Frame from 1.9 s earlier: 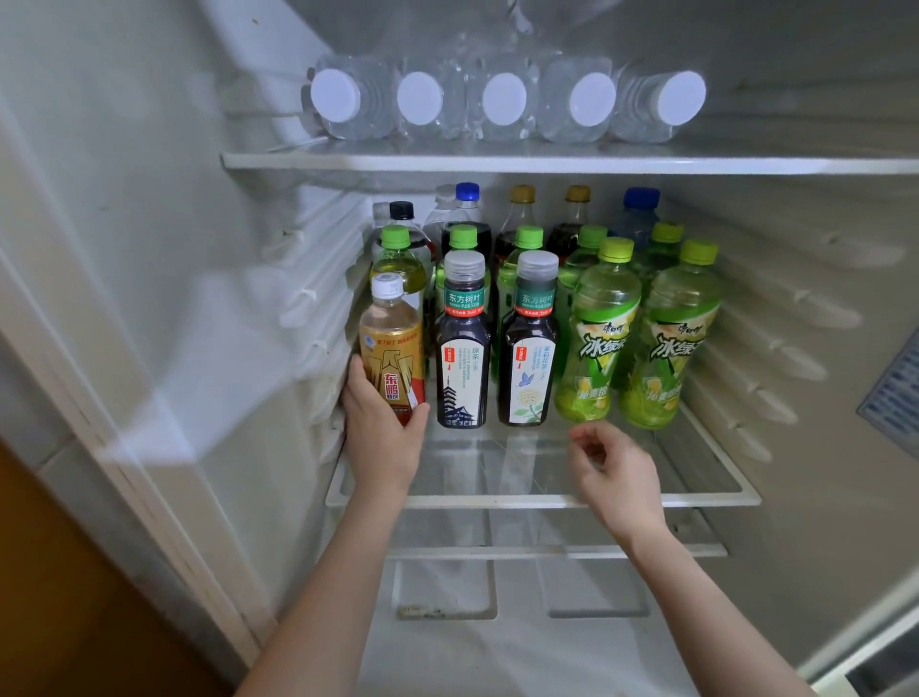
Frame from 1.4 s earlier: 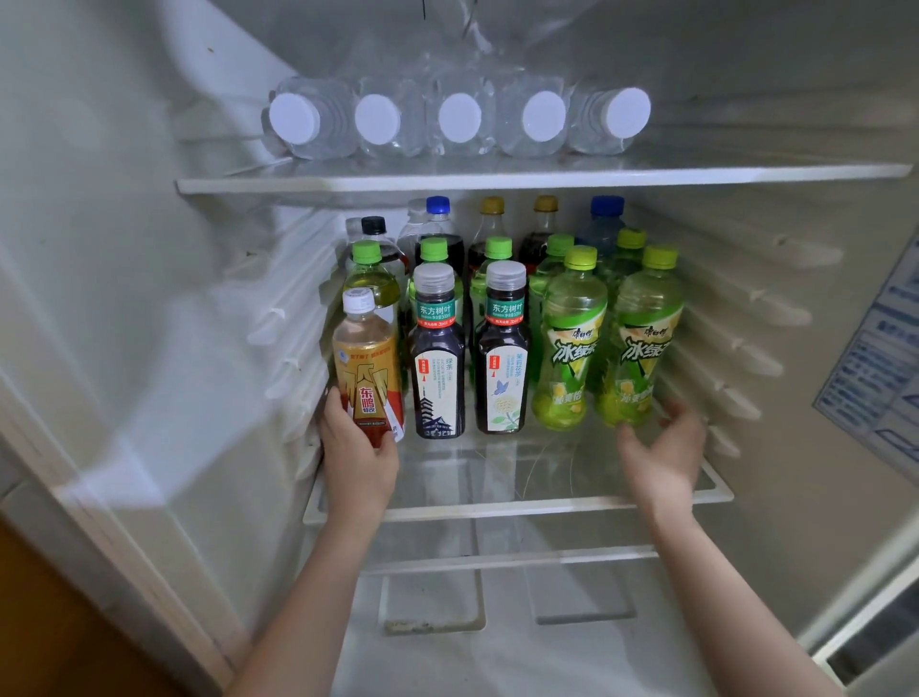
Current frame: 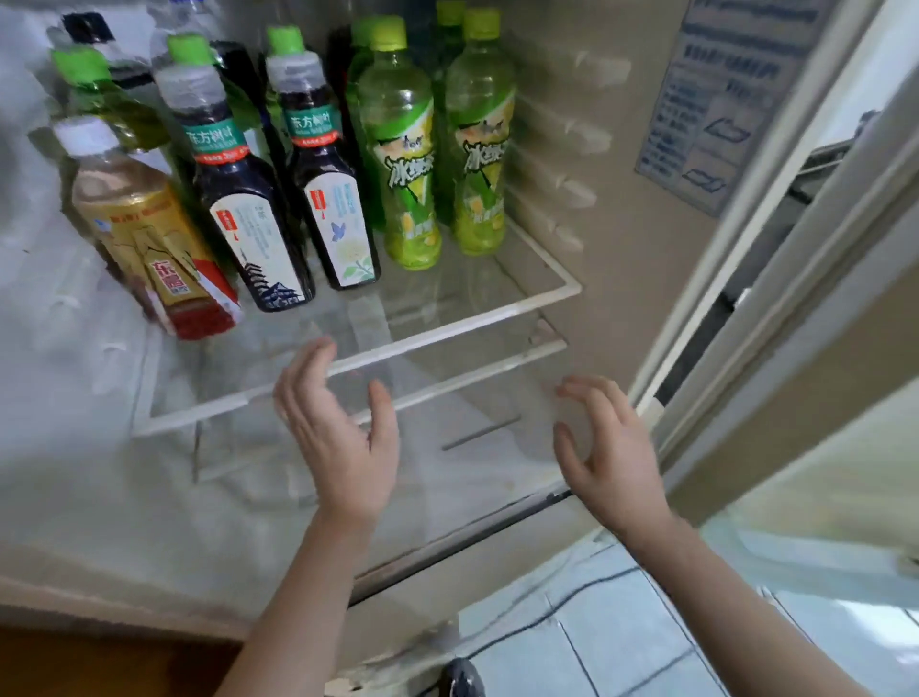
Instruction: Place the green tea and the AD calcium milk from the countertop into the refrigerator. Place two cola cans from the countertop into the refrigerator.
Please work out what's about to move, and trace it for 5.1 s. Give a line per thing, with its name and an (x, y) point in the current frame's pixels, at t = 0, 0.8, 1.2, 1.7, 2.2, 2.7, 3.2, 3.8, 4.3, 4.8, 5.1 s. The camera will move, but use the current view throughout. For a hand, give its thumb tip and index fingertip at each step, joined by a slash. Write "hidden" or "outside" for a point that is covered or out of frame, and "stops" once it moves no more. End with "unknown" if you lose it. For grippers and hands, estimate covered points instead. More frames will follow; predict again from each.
left hand: (370, 382)/(326, 347) outside outside unknown
right hand: (562, 428)/(557, 394) outside unknown

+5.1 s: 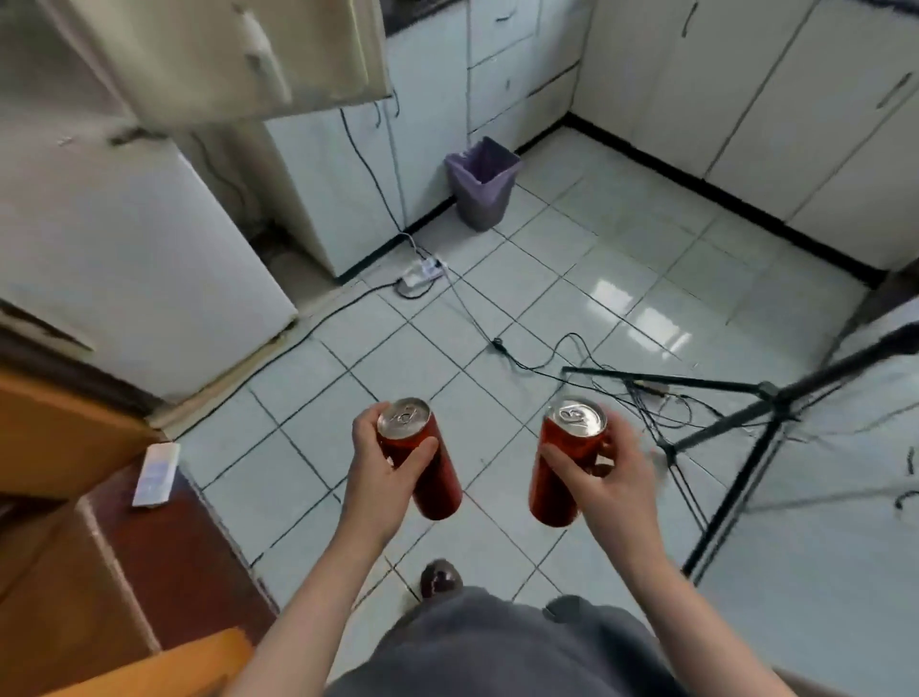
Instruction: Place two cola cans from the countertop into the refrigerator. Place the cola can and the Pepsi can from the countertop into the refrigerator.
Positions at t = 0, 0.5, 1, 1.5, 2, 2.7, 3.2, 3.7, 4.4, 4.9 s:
red cola can: (421, 458) (265, 343) (149, 251) outside outside outside outside outside hidden hidden
red cola can: (566, 461) (349, 274) (195, 158) outside outside outside outside outside hidden hidden
left hand: (430, 440)/(395, 402) (262, 315)/(221, 297) (135, 219)/(87, 215) outside outside outside outside outside (233, 229)/(241, 231) (311, 419)/(304, 420)
right hand: (541, 455)/(577, 411) (329, 276)/(333, 228) (178, 161)/(164, 120) outside outside outside outside outside (279, 262)/(286, 258) (335, 587)/(318, 583)

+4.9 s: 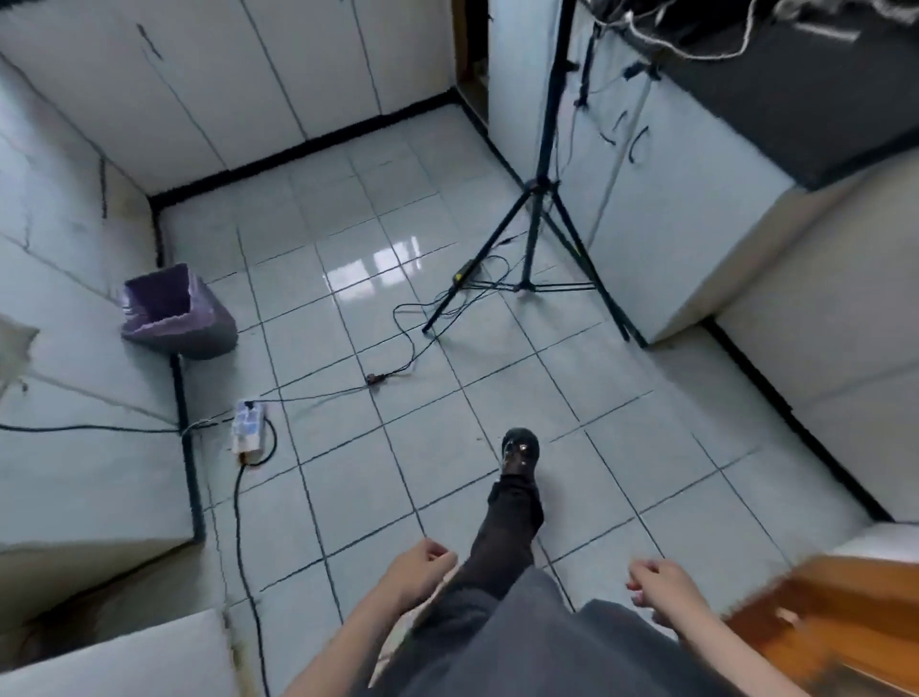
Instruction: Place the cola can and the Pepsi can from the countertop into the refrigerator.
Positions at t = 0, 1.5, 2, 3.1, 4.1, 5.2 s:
red cola can: hidden outside outside outside (682, 348) outside
blue Pepsi can: hidden outside outside outside (727, 239) outside
left hand: (455, 556)/(451, 565) outside outside outside (687, 322)/(655, 316) outside
right hand: (632, 576)/(626, 593) outside outside outside (747, 236)/(722, 195) outside

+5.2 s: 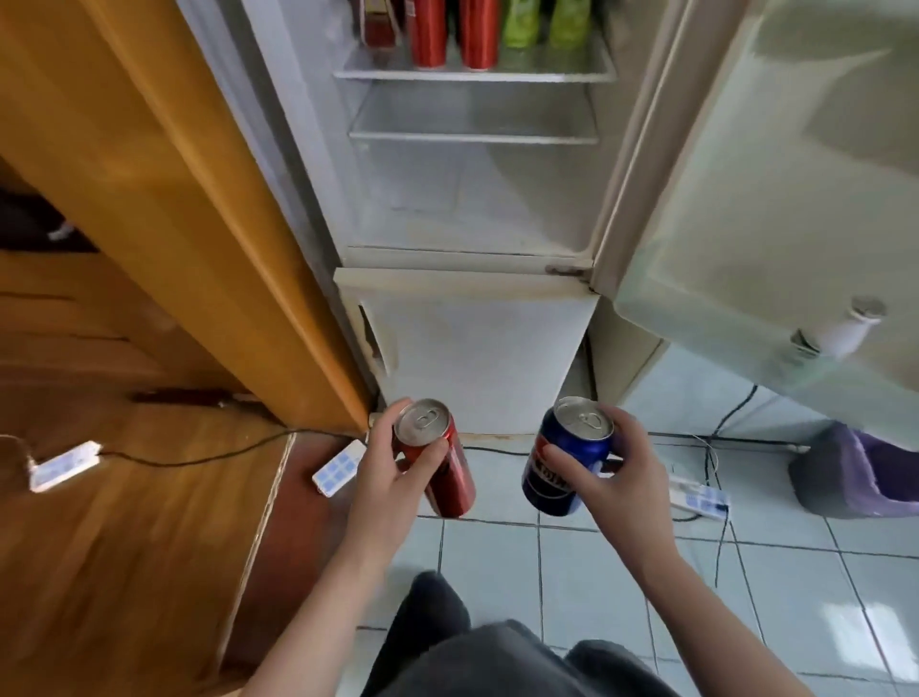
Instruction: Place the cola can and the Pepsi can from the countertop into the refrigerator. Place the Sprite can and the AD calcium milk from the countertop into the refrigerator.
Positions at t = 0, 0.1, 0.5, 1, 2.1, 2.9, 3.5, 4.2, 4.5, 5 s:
red cola can: (437, 458) (417, 421) (351, 216) outside outside hidden hidden hidden hidden hidden
blue Pepsi can: (566, 456) (532, 406) (468, 239) (530, 31) (531, 33) (521, 35) hidden hidden hidden hidden
left hand: (441, 441)/(422, 404) (414, 398)/(395, 365) (347, 185)/(336, 154) outside outside (507, 336)/(516, 335) (500, 629)/(490, 624) outside unknown
right hand: (544, 460)/(584, 413) (510, 402)/(542, 358) (440, 223)/(471, 180) outside outside (561, 420)/(567, 415) outside outside unknown

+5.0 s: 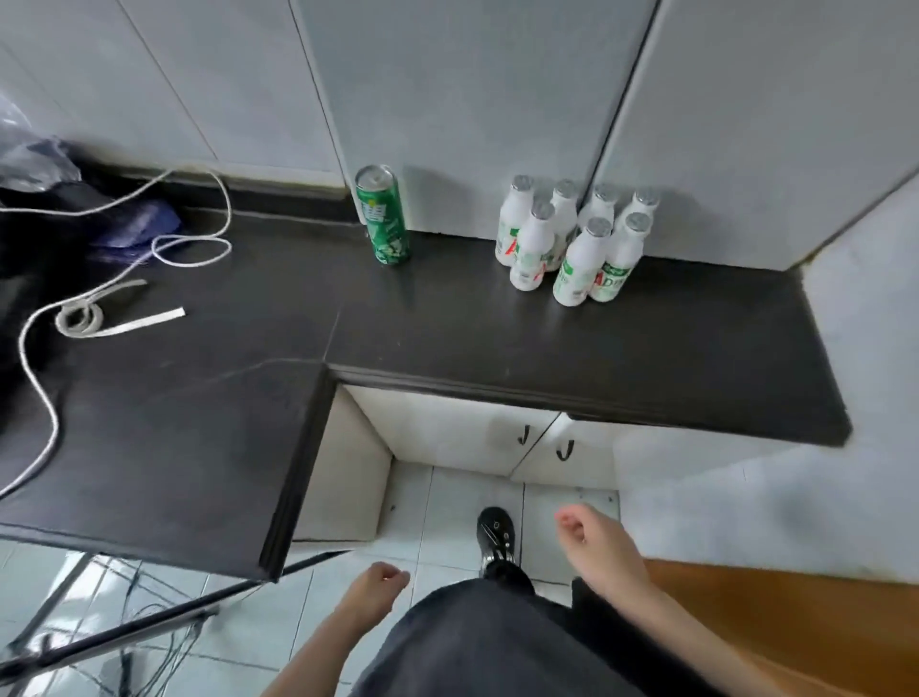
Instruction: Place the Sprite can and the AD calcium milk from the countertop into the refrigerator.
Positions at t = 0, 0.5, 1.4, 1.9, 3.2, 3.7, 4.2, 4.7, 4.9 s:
green Sprite can: (382, 216) (382, 216) (379, 215) (359, 276) outside hidden hidden hidden hidden
white AD calcium milk bottle: (533, 247) (533, 247) (530, 253) (482, 282) outside outside hidden hidden hidden
left hand: (405, 578)/(398, 592) (422, 379)/(427, 373) (402, 198)/(366, 174) (358, 252)/(323, 224) outside unknown
right hand: (557, 524)/(549, 518) (535, 297)/(528, 279) (522, 231)/(538, 212) (482, 239)/(493, 226) outside unknown

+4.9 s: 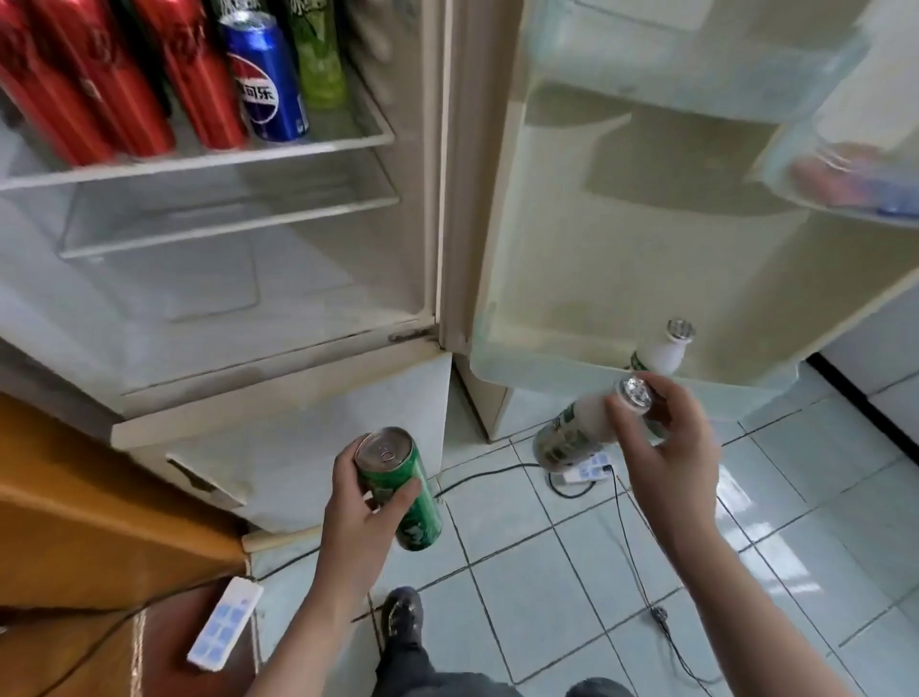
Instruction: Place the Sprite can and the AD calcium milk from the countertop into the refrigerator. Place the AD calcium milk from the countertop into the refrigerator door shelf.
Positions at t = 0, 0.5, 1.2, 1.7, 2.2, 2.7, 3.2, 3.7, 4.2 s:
green Sprite can: (399, 489) (372, 344) (367, 291) (348, 44) (342, 47) (338, 27) hidden hidden hidden
white AD calcium milk bottle: (586, 427) (543, 307) (516, 331) (513, 328) (511, 330) (517, 327) (506, 329) (506, 329) hidden
left hand: (417, 484)/(383, 444) (390, 348)/(367, 310) (380, 296)/(358, 253) (363, 16)/outside (361, 15)/outside (414, 191)/(384, 156) (431, 556)/(431, 553) (452, 625)/(442, 621) outside
right hand: (612, 398)/(627, 384) (547, 269)/(563, 257) (506, 316)/(519, 298) (501, 309)/(512, 303) (502, 312)/(511, 301) (505, 313)/(518, 293) (555, 533)/(553, 515) outside outside

